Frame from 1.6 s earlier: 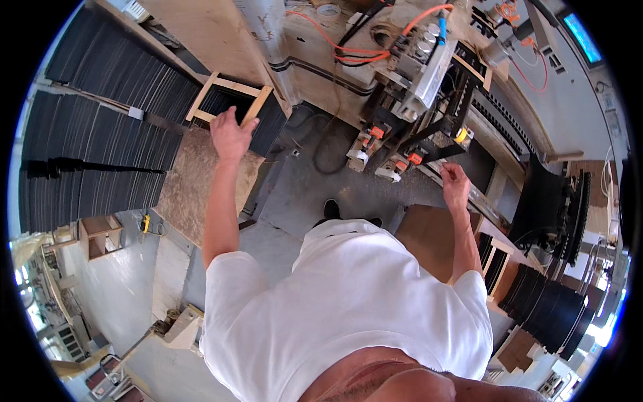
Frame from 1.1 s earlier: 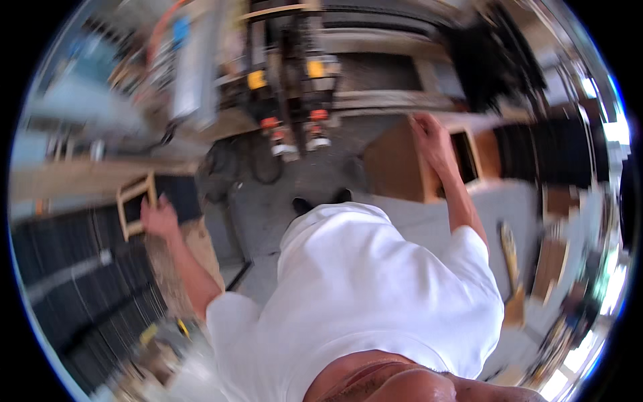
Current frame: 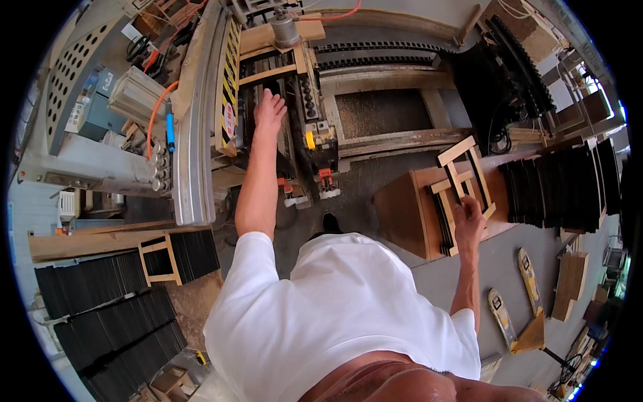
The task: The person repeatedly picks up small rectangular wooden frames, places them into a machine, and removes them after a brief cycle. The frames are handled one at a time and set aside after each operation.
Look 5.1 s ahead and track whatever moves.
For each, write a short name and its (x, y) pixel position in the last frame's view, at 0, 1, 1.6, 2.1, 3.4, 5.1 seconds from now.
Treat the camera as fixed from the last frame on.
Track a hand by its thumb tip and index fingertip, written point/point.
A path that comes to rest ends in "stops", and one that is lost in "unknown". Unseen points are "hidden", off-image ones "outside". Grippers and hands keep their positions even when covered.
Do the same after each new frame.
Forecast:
small rectangular wooden frame: (269, 63) (273, 94) (280, 146) (267, 188) (265, 220) (156, 263)
small rectangular wooden frame: (466, 179) (276, 87) (270, 72) (267, 65) (265, 65) (271, 64)
left hand: (268, 90)/(270, 94) (280, 118)/(279, 111) (280, 176)/(277, 166) (268, 220)/(264, 209) (269, 238)/(266, 233) (180, 251)/(166, 249)
right hand: (458, 206)/(463, 200) (294, 109)/(291, 99) (281, 86)/(277, 80) (276, 81)/(271, 75) (278, 80)/(271, 74) (349, 160)/(351, 157)

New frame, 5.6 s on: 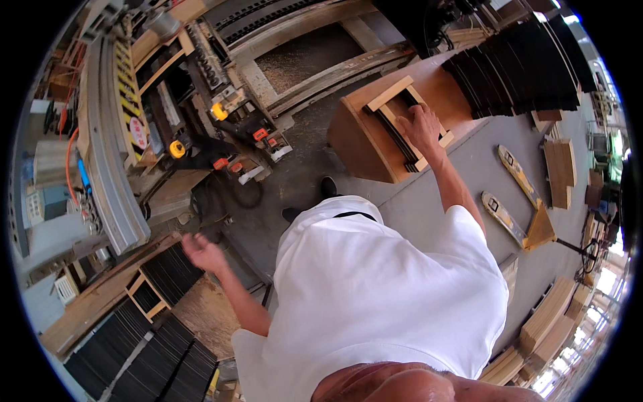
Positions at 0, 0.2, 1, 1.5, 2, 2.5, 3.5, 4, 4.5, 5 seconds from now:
small rectangular wooden frame: (161, 60) (161, 60) (161, 60) (163, 71) (166, 89) (190, 142) (205, 217) (212, 214) (220, 210) (228, 211)
small rectangular wooden frame: (407, 121) (409, 117) (334, 60) (176, 48) (146, 86) (151, 67) (150, 74) (149, 67) (155, 63) (153, 64)
left hand: (197, 235)/(186, 235) (236, 195)/(227, 188) (160, 81)/(174, 84) (169, 87)/(179, 87) (186, 102)/(182, 95) (215, 173)/(209, 164) (222, 236)/(219, 228) (224, 234)/(224, 229) (228, 229)/(228, 223) (237, 228)/(235, 224)
right hand: (402, 119)/(411, 110) (402, 141)/(408, 132) (363, 100)/(365, 88) (245, 69)/(237, 61) (191, 91)/(183, 85) (179, 78)/(172, 76) (181, 76)/(175, 72) (177, 74)/(170, 70) (174, 75)/(165, 72) (173, 77)/(164, 76)

